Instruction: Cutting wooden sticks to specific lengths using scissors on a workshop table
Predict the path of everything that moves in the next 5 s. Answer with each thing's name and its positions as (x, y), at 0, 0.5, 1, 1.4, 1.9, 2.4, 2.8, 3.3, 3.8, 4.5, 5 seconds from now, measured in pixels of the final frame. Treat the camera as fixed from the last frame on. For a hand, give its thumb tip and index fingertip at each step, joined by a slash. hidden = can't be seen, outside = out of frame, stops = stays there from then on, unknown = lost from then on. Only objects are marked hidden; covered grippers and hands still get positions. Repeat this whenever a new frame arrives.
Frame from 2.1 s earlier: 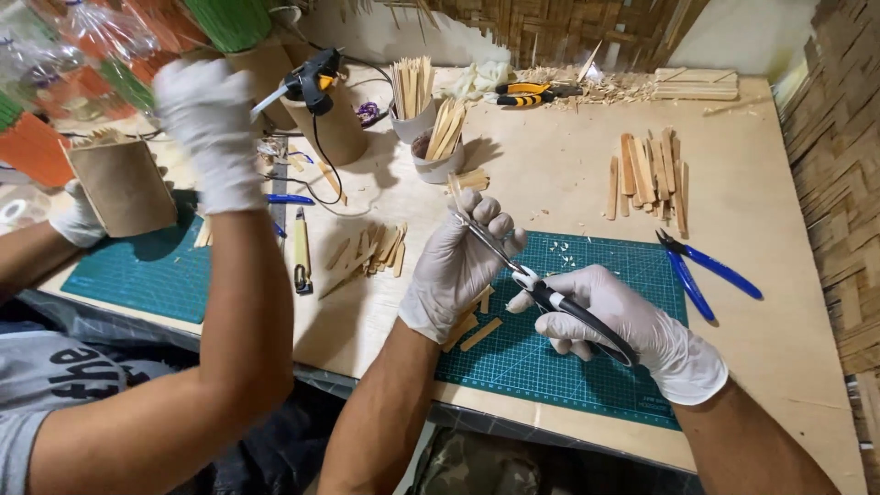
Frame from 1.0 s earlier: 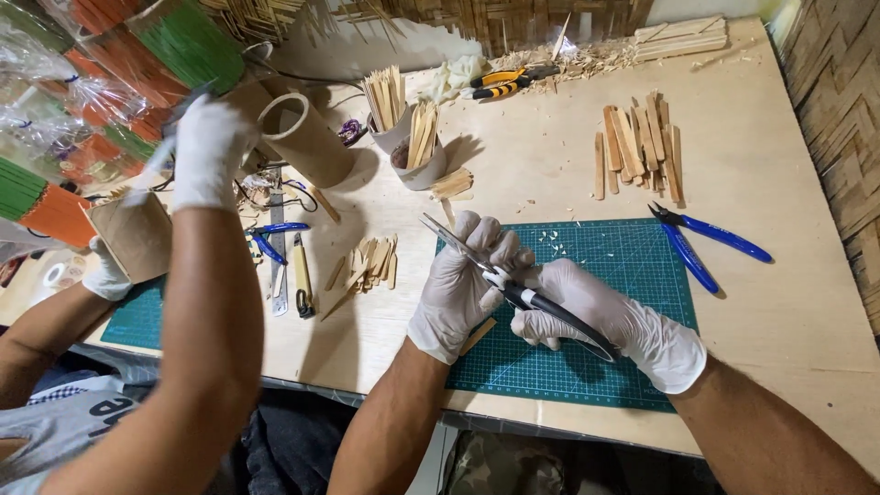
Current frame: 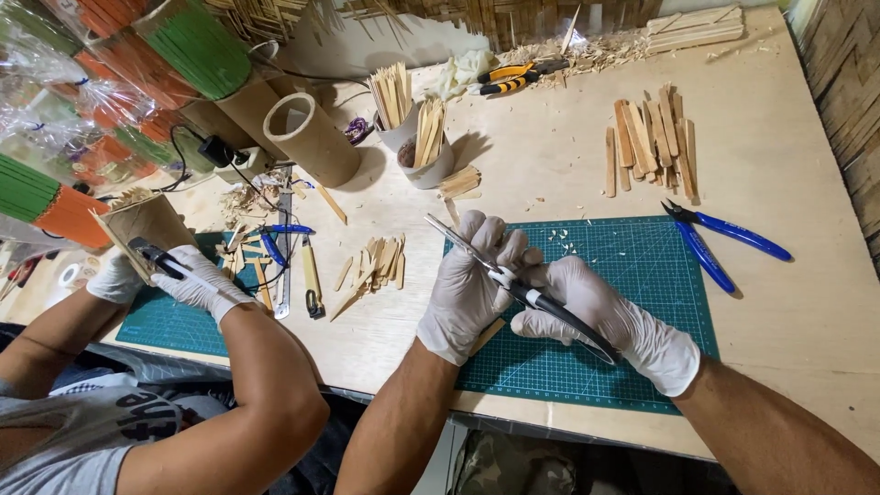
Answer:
black and white scissors: (514, 285) (517, 285) (598, 206) (593, 211) (586, 209) (581, 206) (594, 202) (597, 198) (542, 249) (535, 257) (537, 258)
short wooden stick: (454, 213) (456, 212) (506, 224) (513, 228) (513, 226) (521, 227) (527, 237) (532, 225) (477, 214) stops
left hand: (478, 224)/(468, 250) (486, 217)/(471, 235) (517, 227)/(516, 226) (526, 227)/(521, 237) (528, 223)/(526, 232) (533, 229)/(531, 234) (527, 223)/(534, 226) (547, 234)/(546, 238) (483, 203)/(493, 216) (487, 213)/(494, 226) (490, 212)/(496, 225)
right hand: (512, 326)/(533, 313) (514, 332)/(512, 334) (544, 241)/(565, 192) (539, 242)/(559, 199) (543, 242)/(560, 196) (547, 242)/(564, 207) (549, 238)/(548, 217) (553, 233)/(571, 192) (512, 284)/(516, 258) (516, 295)/(516, 253) (515, 293)/(516, 256)

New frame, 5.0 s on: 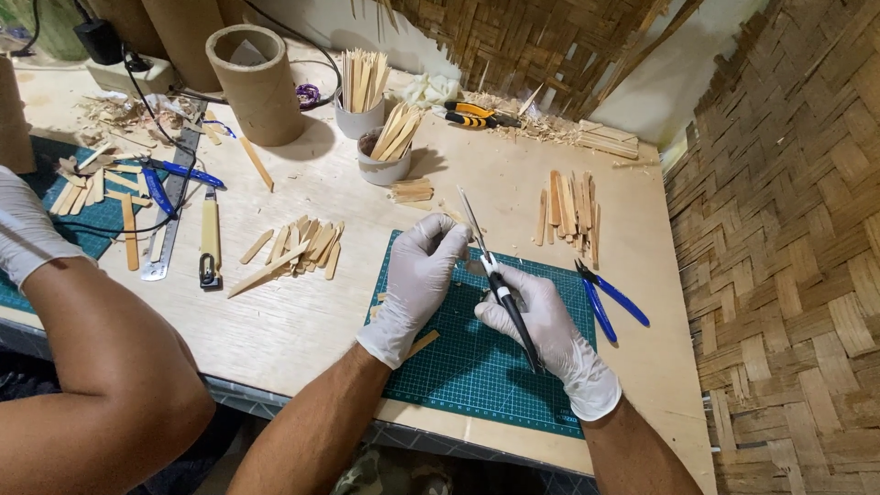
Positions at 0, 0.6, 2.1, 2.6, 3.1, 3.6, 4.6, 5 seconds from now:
black and white scissors: (496, 279) (495, 277) (493, 280) (494, 273) (507, 278) (514, 282) stops
short wooden stick: (458, 224) (459, 223) (457, 220) (465, 213) (460, 208) (471, 216) stops
left hand: (468, 225)/(470, 238) (467, 226)/(470, 242) (469, 226)/(470, 242) (482, 230)/(483, 240) (470, 225)/(474, 234) (479, 232)/(481, 240) (484, 237)/(486, 242) (482, 240)/(486, 244)
right hand: (472, 307)/(472, 272) (472, 305)/(472, 280) (471, 305)/(473, 278) (466, 298)/(475, 261) (478, 318)/(481, 271) (495, 316)/(488, 277) (500, 319)/(492, 289) (500, 319)/(494, 292)

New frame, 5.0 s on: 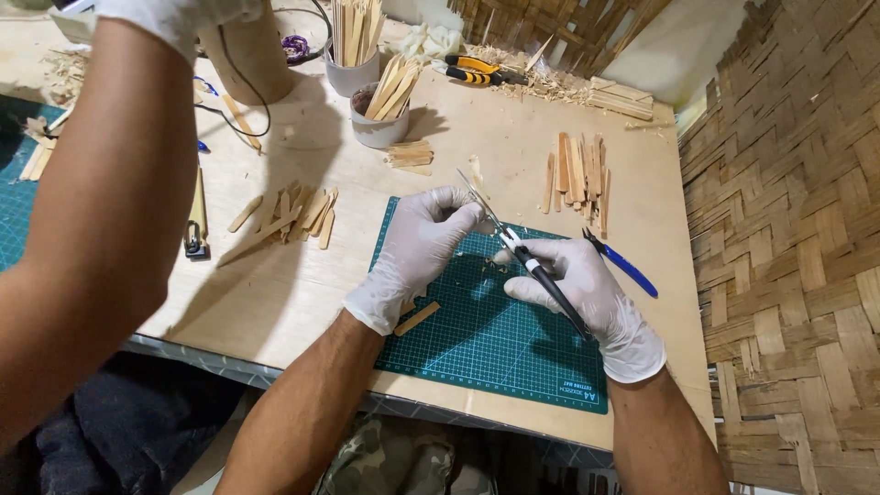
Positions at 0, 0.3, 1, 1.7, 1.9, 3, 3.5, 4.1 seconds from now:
black and white scissors: (521, 253) (521, 254) (541, 229) (537, 226) (543, 223) (552, 212) (548, 210) (547, 207)
short wooden stick: (477, 179) (477, 179) (457, 176) (476, 195) (477, 195) (517, 230) (490, 206) (507, 213)
left hand: (487, 209)/(491, 213) (487, 209)/(491, 214) (469, 192)/(467, 196) (484, 213)/(482, 220) (487, 214)/(483, 221) (513, 231)/(518, 243) (497, 226)/(501, 232) (510, 237)/(507, 242)
right hand: (505, 293)/(499, 264) (506, 292)/(498, 262) (516, 271)/(512, 235) (496, 255)/(516, 212) (502, 255)/(525, 210) (516, 235)/(544, 202) (518, 237)/(539, 206) (514, 236)/(534, 205)

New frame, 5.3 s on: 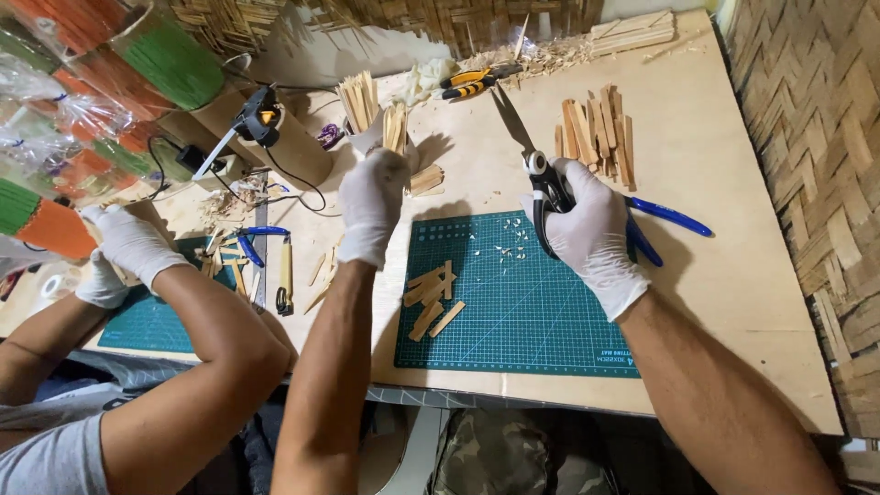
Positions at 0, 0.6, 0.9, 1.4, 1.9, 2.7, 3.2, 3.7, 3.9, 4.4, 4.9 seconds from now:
black and white scissors: (538, 169) (542, 164) (545, 163) (539, 168) (541, 179) (561, 173) (509, 212) (500, 221) stops
short wooden stick: (448, 279) (448, 279) (448, 279) (450, 280) (493, 213) (514, 220) (474, 201) stops
left hand: (411, 165)/(407, 159) (431, 181)/(424, 179) (441, 274)/(443, 256) (451, 282)/(453, 255) (496, 212)/(489, 189) (523, 230)/(522, 216) (477, 205)/(481, 189) (465, 198)/(467, 183) (466, 200)/(468, 186) (468, 202)/(469, 188) (469, 205)/(473, 194)
right hand: (526, 194)/(544, 166) (539, 187)/(549, 157) (532, 188)/(546, 160) (534, 195)/(541, 167) (509, 209)/(523, 165) (524, 207)/(539, 173) (495, 250)/(498, 226) (488, 254)/(494, 244) (487, 257)/(494, 246) (491, 260)/(492, 240) (495, 260)/(494, 237)

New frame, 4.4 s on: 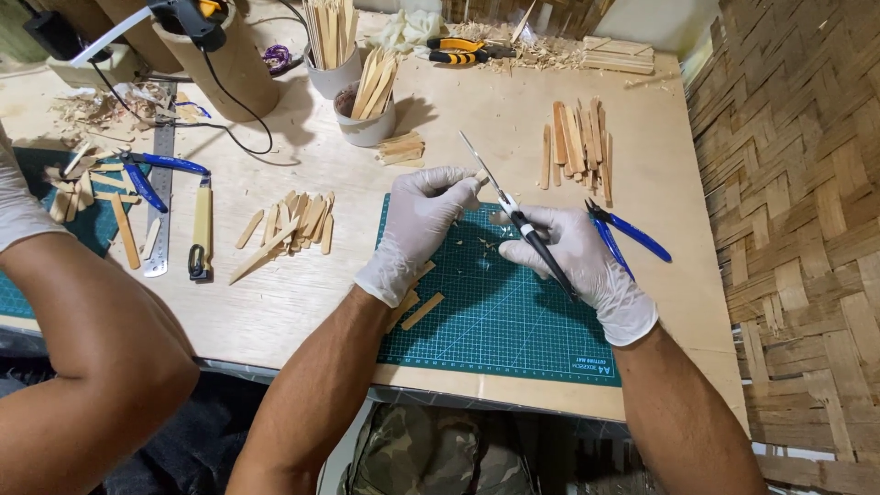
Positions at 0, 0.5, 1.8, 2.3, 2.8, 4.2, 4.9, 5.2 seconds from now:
black and white scissors: (516, 216) (513, 214) (542, 178) (495, 224) (494, 220) (492, 221) (491, 223) (527, 194)
short wooden stick: (477, 179) (478, 182) (497, 196) (450, 155) (453, 157) (447, 161) (440, 157) (447, 161)
left hand: (482, 184)/(483, 168) (480, 188)/(483, 176) (508, 201)/(501, 203) (461, 161)/(460, 174) (463, 161)/(464, 175) (457, 166)/(455, 179) (451, 163)/(449, 172) (455, 169)/(452, 179)
right hand: (499, 252)/(496, 230) (500, 253)/(497, 228) (511, 212)/(522, 177) (475, 257)/(477, 217) (477, 256)/(477, 217) (468, 251)/(472, 231) (469, 260)/(469, 221) (492, 225)/(501, 200)

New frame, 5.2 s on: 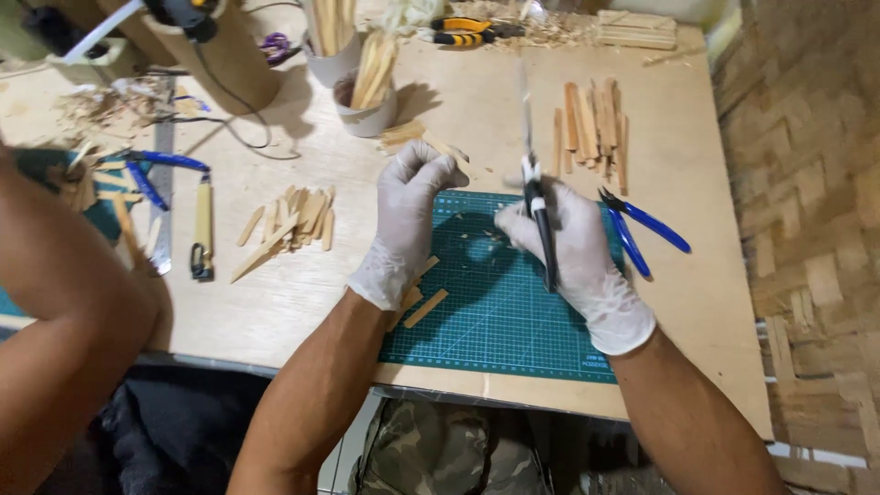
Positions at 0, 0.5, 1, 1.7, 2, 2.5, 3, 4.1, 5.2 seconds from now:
black and white scissors: (533, 186) (563, 168) (544, 173) (498, 236) (495, 237) (488, 252) (488, 249) (486, 250) (510, 240)
short wooden stick: (448, 153) (510, 186) (486, 171) (405, 125) (404, 125) (391, 136) (429, 156) (436, 158) (463, 160)
left hand: (456, 161)/(453, 172) (516, 198)/(513, 196) (493, 178)/(503, 169) (406, 138)/(423, 126) (405, 139)/(418, 131) (422, 156)/(419, 168) (461, 177)/(441, 203) (470, 180)/(444, 206) (464, 166)/(457, 188)
right hand: (497, 219)/(507, 192) (512, 211)/(528, 169) (499, 220)/(507, 180) (489, 281)/(469, 247) (488, 286)/(468, 249) (476, 301)/(458, 275) (476, 299)/(467, 275) (473, 285)/(487, 275) (508, 303)/(479, 252)

